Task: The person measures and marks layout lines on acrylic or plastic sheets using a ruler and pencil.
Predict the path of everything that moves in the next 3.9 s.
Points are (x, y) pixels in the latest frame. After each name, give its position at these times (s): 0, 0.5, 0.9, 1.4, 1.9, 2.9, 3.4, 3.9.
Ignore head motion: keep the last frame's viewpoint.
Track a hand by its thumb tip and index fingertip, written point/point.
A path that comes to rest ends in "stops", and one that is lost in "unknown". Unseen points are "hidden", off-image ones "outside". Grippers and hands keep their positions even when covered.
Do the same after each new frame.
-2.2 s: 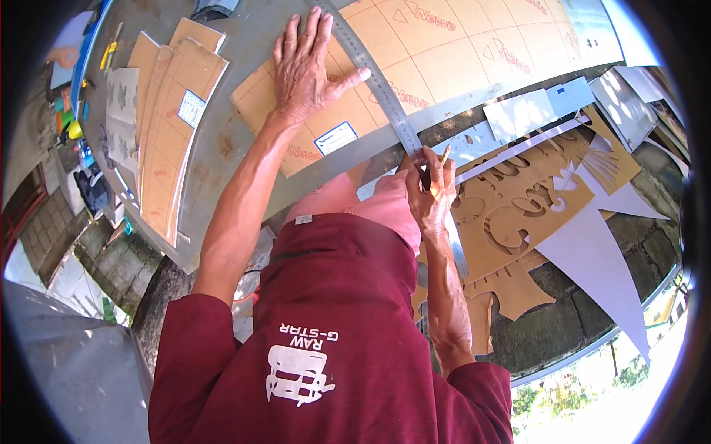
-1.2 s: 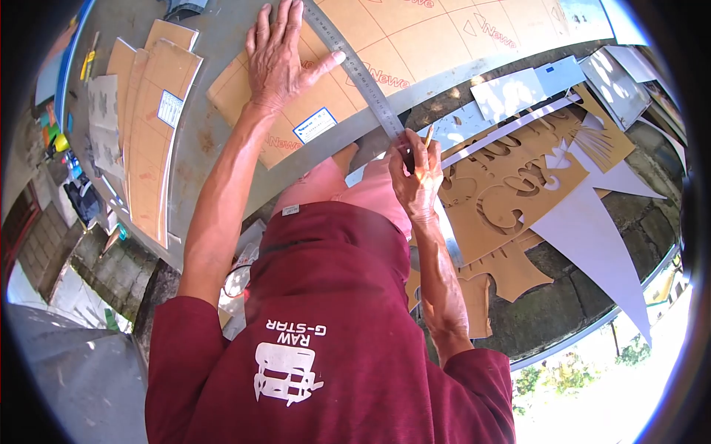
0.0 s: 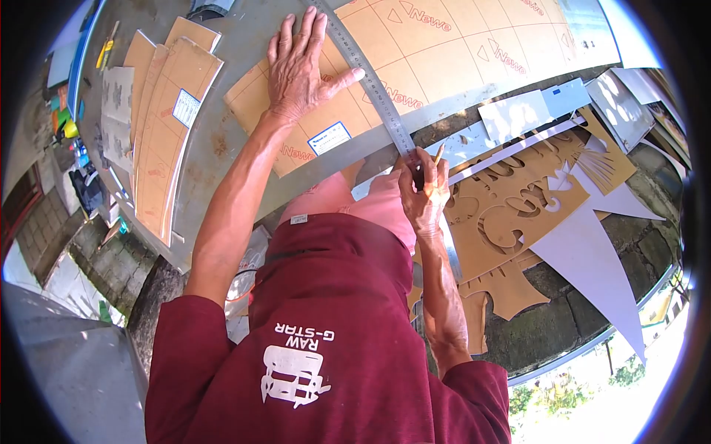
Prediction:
long steel ruler: (392, 120) (393, 122) (387, 114) (383, 114) (386, 120) (366, 96) (382, 90) (427, 93)
wooden pencil: (439, 155) (465, 152) (388, 47) (343, 16) (375, 66) (428, 177) (450, 182) (483, 208)
brown paper-covered acrylic sheet with grid lines: (417, 55) (417, 55) (417, 55) (417, 55) (417, 55) (417, 55) (417, 55) (401, 46)
right hand: (407, 169)/(419, 148) (448, 166)/(448, 141) (398, 63)/(397, 45) (346, 17)/(349, 14) (426, 139)/(427, 143) (424, 190)/(428, 184) (445, 197)/(451, 190) (481, 216)/(481, 214)

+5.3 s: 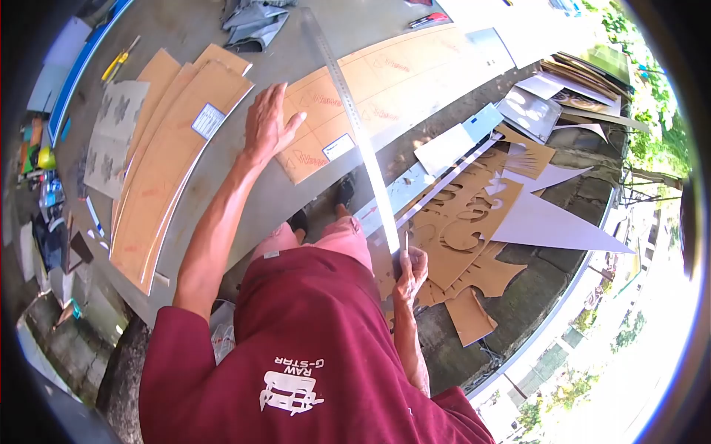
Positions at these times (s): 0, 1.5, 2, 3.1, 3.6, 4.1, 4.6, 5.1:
long steel ruler: (364, 147) (460, 110) (398, 125) (371, 135) stops
wooden pencil: (407, 243) (486, 195) (442, 168) (435, 209) stops
brown paper-covered acrylic sheet with grid lines: (380, 87) (428, 61) stops
left hand: (302, 115)/(285, 81) (371, 47)/(354, 52) (317, 79)/(293, 60) (365, 119)/(334, 85) (364, 115)/(333, 74) stops
right hand: (405, 251)/(405, 252) (488, 201)/(485, 202) (447, 179)/(446, 179) (439, 213)/(439, 211) stops

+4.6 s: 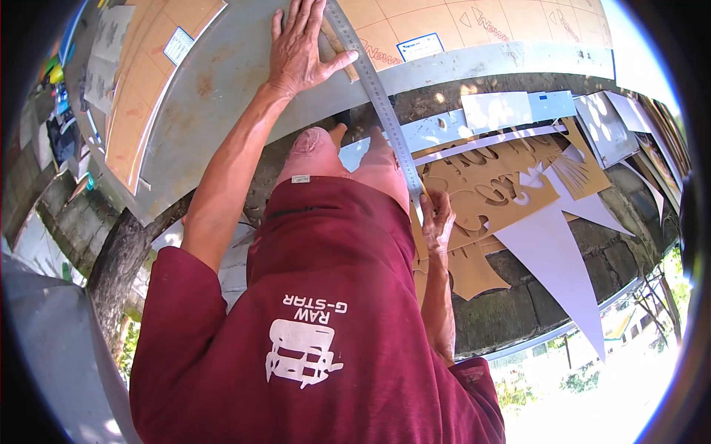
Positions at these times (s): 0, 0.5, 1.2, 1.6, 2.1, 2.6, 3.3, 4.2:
long steel ruler: (370, 81) (371, 81) (372, 80) (371, 80) (372, 81) (370, 77) (372, 78) (361, 64)
wooden pencil: (424, 191) (426, 188) (428, 188) (427, 187) (427, 187) (427, 187) (444, 170) outside
right hand: (424, 197)/(429, 192) (427, 195)/(431, 191) (428, 194)/(432, 190) (427, 194)/(431, 190) (427, 192)/(431, 190) (427, 193)/(431, 189) (446, 179)/(448, 176) outside

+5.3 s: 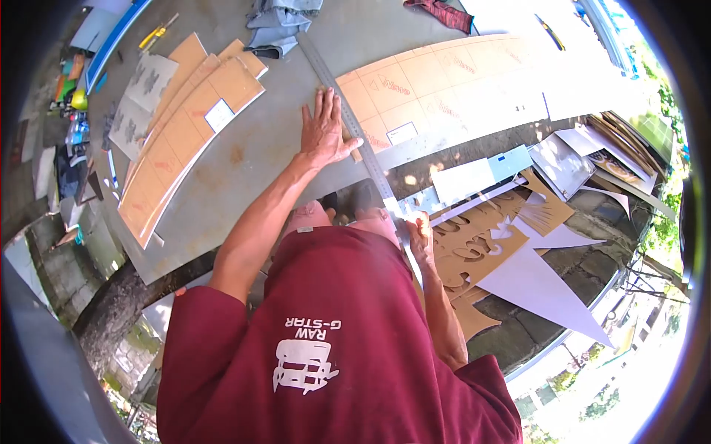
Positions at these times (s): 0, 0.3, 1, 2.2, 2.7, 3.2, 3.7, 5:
long steel ruler: (370, 161) (386, 156) (457, 102) (549, 77) (536, 68) (521, 57) (517, 53) (521, 43)
wooden pencil: (404, 220) (424, 208) (485, 163) (557, 110) (541, 83) (537, 82) (537, 81) hidden
brown paper-covered acrylic sheet with grid lines: (439, 89) (439, 89) (439, 89) (455, 86) (422, 88) (366, 110) (353, 112) (369, 101)
left hand: (358, 140)/(336, 95) (330, 131)/(318, 118) (269, 393)/(273, 377) (423, 52)/(402, 50) (369, 62)/(357, 71) (299, 99)/(286, 114) (288, 105)/(278, 117) (361, 94)/(335, 67)
right hand: (410, 220)/(411, 217) (426, 219)/(426, 216) (482, 171)/(483, 171) (559, 114)/(557, 117) (545, 95)/(545, 97) (533, 90)/(533, 92) (531, 88)/(532, 93) (470, 57)/(465, 39)

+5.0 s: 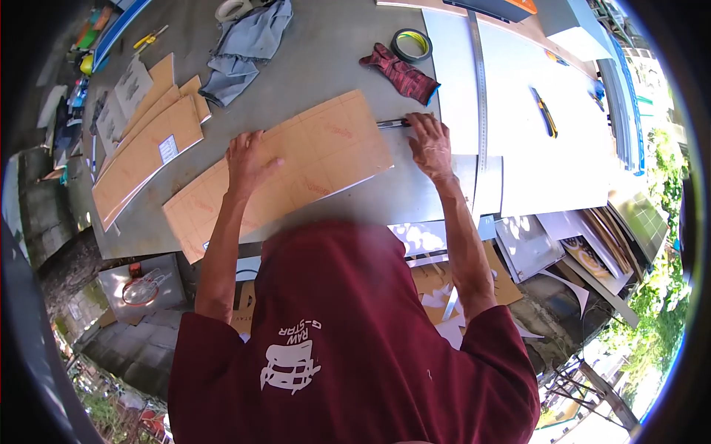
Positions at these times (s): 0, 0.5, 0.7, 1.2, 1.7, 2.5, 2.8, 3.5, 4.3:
long steel ruler: (483, 128) (483, 128) (482, 132) (475, 164) (467, 175) (312, 182) (298, 166) (301, 206) (310, 213)
brown paper-covered acrylic sheet with grid lines: (287, 169) (289, 170) (286, 171) (284, 180) (286, 194) (283, 194) (283, 194) (294, 196) (294, 196)
red utility knife: (402, 122) (421, 129) (424, 140) (424, 140) (424, 140) (424, 140) (424, 140) hidden hidden
left hand: (279, 162)/(261, 131) (279, 163)/(264, 134) (280, 162)/(264, 134) (296, 172)/(274, 143) (306, 193)/(289, 157) (301, 183)/(282, 152) (296, 177)/(281, 148) (310, 205)/(298, 160) (310, 205)/(303, 163)
right hand: (411, 137)/(410, 116) (430, 143)/(441, 140) (475, 175)/(492, 180) (473, 205)/(478, 209) (464, 202)/(468, 207) (320, 223)/(337, 219) (301, 193)/(315, 186) (314, 244)/(317, 240) (321, 240)/(321, 237)

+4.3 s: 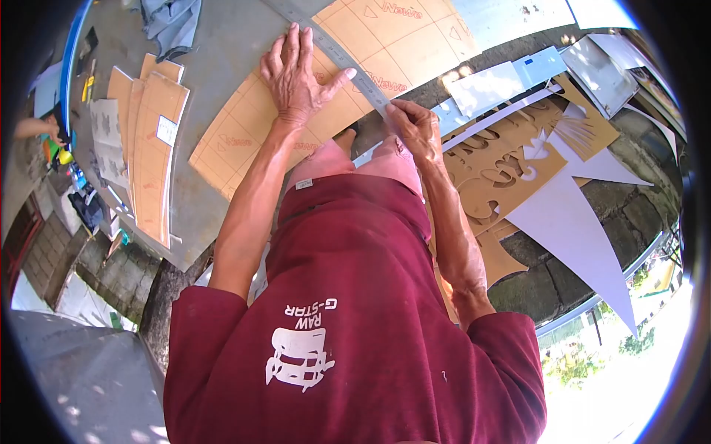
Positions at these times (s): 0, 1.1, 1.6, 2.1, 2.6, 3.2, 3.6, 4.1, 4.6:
right hand: (390, 107)/(388, 106) (389, 105)/(387, 106) (391, 106)/(387, 105) (391, 107)/(387, 106) (390, 107)/(386, 106) (390, 109)/(385, 107) (388, 110)/(384, 110) (385, 119)/(391, 128) (392, 121)/(400, 131)

